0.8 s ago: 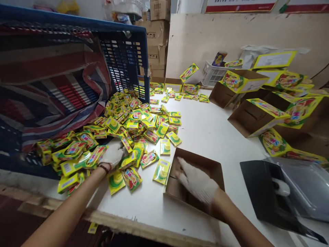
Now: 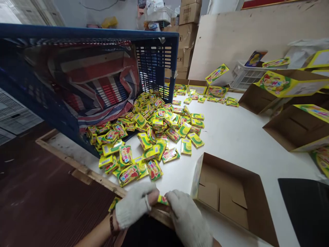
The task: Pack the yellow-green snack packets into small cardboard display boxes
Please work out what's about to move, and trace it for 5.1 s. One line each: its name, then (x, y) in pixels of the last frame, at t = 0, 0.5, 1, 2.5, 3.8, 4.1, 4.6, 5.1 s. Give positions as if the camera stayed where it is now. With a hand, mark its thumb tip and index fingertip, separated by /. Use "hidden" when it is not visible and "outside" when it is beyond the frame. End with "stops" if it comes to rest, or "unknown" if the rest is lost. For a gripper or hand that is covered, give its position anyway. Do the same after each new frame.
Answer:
open cardboard display box: (231, 196) (231, 196) (231, 196) (231, 196) (231, 196) (231, 196) (227, 204) (227, 208)
stack of yellow-green snack packets: (162, 200) (160, 191) (166, 190) (163, 204) (165, 191) (231, 190) (210, 208) (204, 203)
left hand: (157, 190)/(155, 197) (130, 179)/(125, 171) (154, 178)/(148, 176) (152, 179)/(152, 180) (150, 167)/(159, 158) (191, 179)/(189, 169) (196, 191)/(190, 174) (198, 198)/(188, 177)
right hand: (170, 203)/(165, 201) (166, 187)/(166, 193) (170, 190)/(168, 182) (166, 212)/(164, 196) (167, 201)/(166, 170) (225, 192)/(214, 174) (214, 209)/(216, 205) (207, 188)/(205, 185)

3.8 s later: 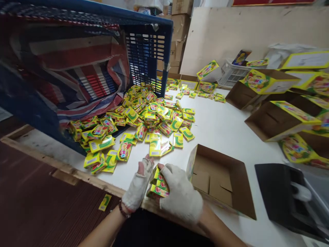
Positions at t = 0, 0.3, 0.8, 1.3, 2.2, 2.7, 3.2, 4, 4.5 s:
open cardboard display box: (220, 180) (220, 180) (216, 191) (216, 194) (217, 192) (217, 194) (213, 191) (212, 195) (212, 195)
stack of yellow-green snack packets: (159, 184) (220, 178) (201, 196) (196, 191) (194, 187) (194, 189) (191, 189) (188, 190) (194, 193)
few yellow-green snack packets: (155, 146) (155, 146) (155, 146) (155, 146) (155, 146) (155, 146) (155, 146) (156, 143) (199, 170)
left hand: (143, 162)/(152, 153) (184, 171)/(182, 161) (188, 182)/(183, 166) (190, 188)/(181, 169) (187, 192)/(179, 172) (186, 191)/(180, 173) (183, 187)/(176, 171) (160, 149)/(153, 140) (178, 166)/(175, 161)
right hand: (161, 193)/(160, 163) (215, 180)/(205, 165) (204, 196)/(206, 192) (198, 178)/(196, 175) (196, 166)/(192, 166) (196, 176)/(192, 176) (200, 197)/(192, 187) (197, 202)/(195, 198) (201, 166)/(193, 164)

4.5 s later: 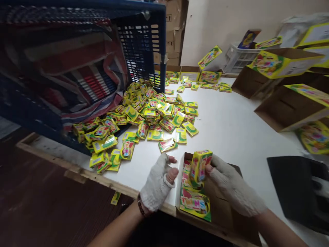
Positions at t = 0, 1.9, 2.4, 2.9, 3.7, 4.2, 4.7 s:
open cardboard display box: (216, 198) (216, 198) (216, 198) (216, 198) (211, 188) (214, 193) (209, 190)
few yellow-green snack packets: (200, 167) (192, 166) stops
stack of yellow-green snack packets: hidden (179, 150) (161, 135) (148, 163) (229, 202) (220, 216) (220, 211)
left hand: (177, 165)/(175, 159) (175, 159)/(172, 143) (147, 130)/(144, 129) (140, 153)/(139, 147) (199, 237)/(194, 213) (198, 237)/(193, 218) (156, 140)/(155, 135)
right hand: (202, 164)/(194, 161) (189, 145)/(188, 134) (165, 139)/(170, 141) (156, 168)/(149, 154) (233, 204)/(227, 198) (212, 209)/(213, 201) (201, 181)/(201, 181)

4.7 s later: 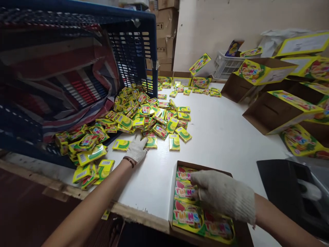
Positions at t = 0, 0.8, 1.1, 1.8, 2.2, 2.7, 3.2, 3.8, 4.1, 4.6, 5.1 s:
stack of yellow-green snack packets: (150, 141) (147, 154) (140, 159) (147, 162) (217, 195) (210, 198) hidden hidden hidden hidden hidden
stack of yellow-green snack packets: hidden hidden hidden hidden hidden hidden (154, 164) (131, 174) (139, 179) (208, 183) (207, 184)
yellow-green snack packet: hidden hidden hidden hidden hidden hidden hidden hidden (129, 171) (209, 212) (209, 218)
left hand: (149, 148)/(149, 142) (135, 144)/(139, 141) (126, 151)/(137, 149) (127, 161)/(129, 152) outside/(200, 217) (127, 165)/(132, 155) (145, 169)/(153, 166) (125, 174)/(130, 160) (123, 175)/(126, 164) (200, 210)/(206, 202) (196, 214)/(201, 209)
right hand: (196, 192)/(195, 192) (148, 155)/(152, 154) (146, 159)/(144, 152) (153, 165)/(153, 158) (225, 199)/(212, 188) (213, 201)/(207, 196) (148, 172)/(148, 164) (137, 177)/(137, 175) (148, 174)/(145, 173) (208, 176)/(207, 173) (213, 182)/(206, 177)

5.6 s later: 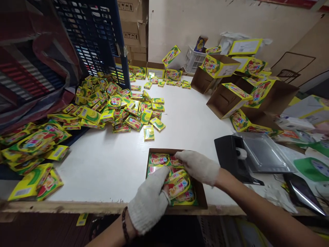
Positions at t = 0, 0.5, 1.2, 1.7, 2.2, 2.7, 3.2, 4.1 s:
yellow-green snack packet: (178, 183) (181, 176) (178, 178) (178, 179) (178, 179) (178, 179) (178, 179) hidden
yellow-green snack packet: (149, 132) (149, 132) (149, 132) (151, 131) (161, 161) (159, 164) hidden hidden
yellow-green snack packet: (31, 182) (31, 182) (31, 182) (31, 182) (31, 182) (46, 179) (164, 153) (159, 161)
yellow-green snack packet: (50, 185) (50, 185) (50, 185) (50, 185) (50, 185) (50, 185) (50, 185) (104, 165)
left hand: (165, 184)/(170, 169) (172, 187)/(167, 178) (172, 190)/(169, 184) (155, 136)/(151, 128) (145, 157)/(150, 155) (44, 183)/(42, 180) (108, 164)/(101, 156) (102, 176)/(89, 164)
right hand: (181, 165)/(175, 165) (187, 155)/(181, 153) (183, 163)/(177, 161) (181, 172)/(176, 166) (170, 159)/(164, 159) (162, 169)/(158, 175) (171, 154)/(165, 149) (174, 164)/(163, 159)

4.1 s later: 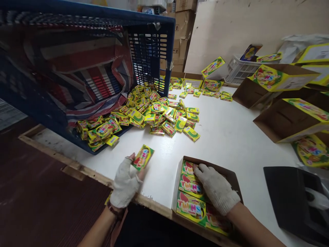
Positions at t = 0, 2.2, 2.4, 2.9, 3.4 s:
yellow-green snack packet: hidden (226, 219) (215, 200) (222, 217) (222, 217)
yellow-green snack packet: hidden hidden hidden (165, 153) (227, 183)
left hand: (142, 166)/(133, 153) (136, 141)/(135, 133) (109, 134)/(104, 131) (163, 159)/(162, 147) (217, 185)/(224, 164)
right hand: (207, 176)/(194, 168) (219, 199)/(209, 202) (218, 188)/(208, 179) (225, 198)/(216, 190) (229, 185)/(220, 172)

